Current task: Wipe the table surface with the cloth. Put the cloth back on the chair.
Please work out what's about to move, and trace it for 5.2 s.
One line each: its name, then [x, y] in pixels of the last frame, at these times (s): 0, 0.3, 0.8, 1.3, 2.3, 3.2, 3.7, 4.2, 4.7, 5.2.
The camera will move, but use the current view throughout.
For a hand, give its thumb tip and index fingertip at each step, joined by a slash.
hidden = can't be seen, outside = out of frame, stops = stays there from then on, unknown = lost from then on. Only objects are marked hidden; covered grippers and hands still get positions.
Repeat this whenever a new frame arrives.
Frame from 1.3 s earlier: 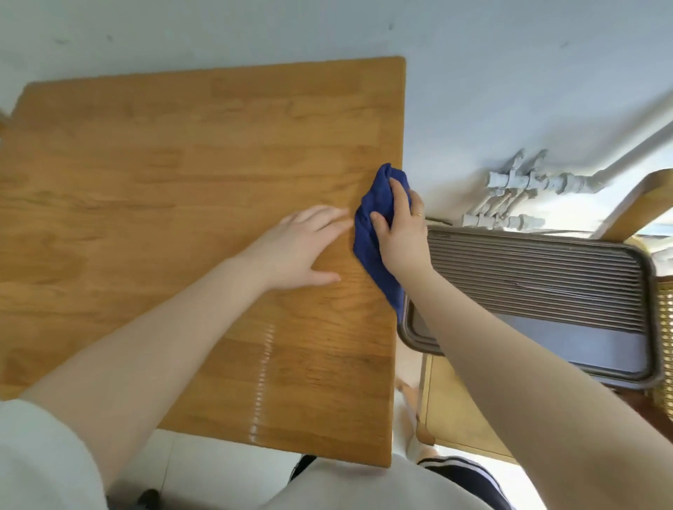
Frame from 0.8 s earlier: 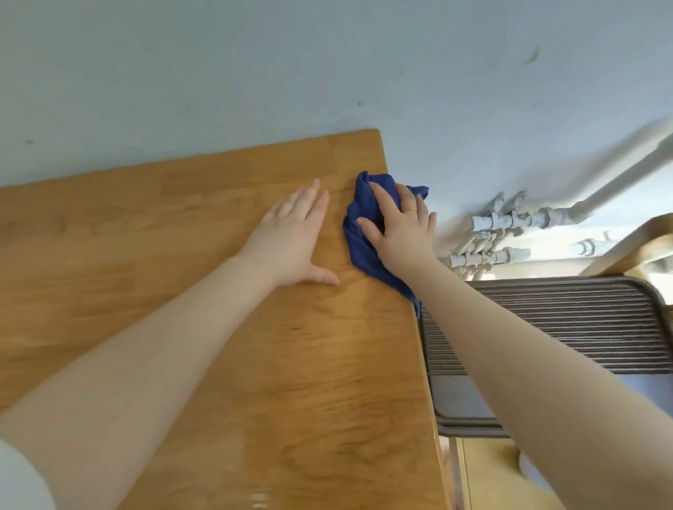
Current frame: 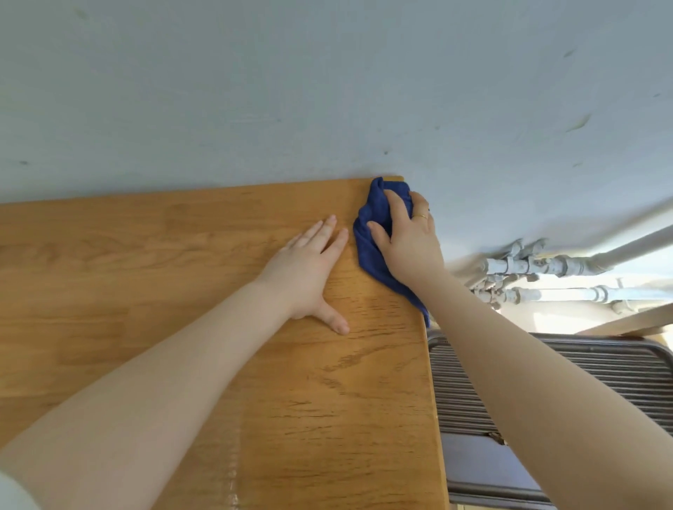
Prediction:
blue cloth: [381, 237] [387, 259] [394, 318] [400, 381] outside outside outside outside outside outside
left hand: [351, 329]/[348, 218] [351, 334]/[347, 221] [350, 333]/[338, 221] [380, 427]/[368, 332] outside outside outside unknown
right hand: [373, 216]/[390, 184] [380, 240]/[398, 205] [388, 302]/[404, 264] [394, 366]/[410, 323] outside outside outside unknown

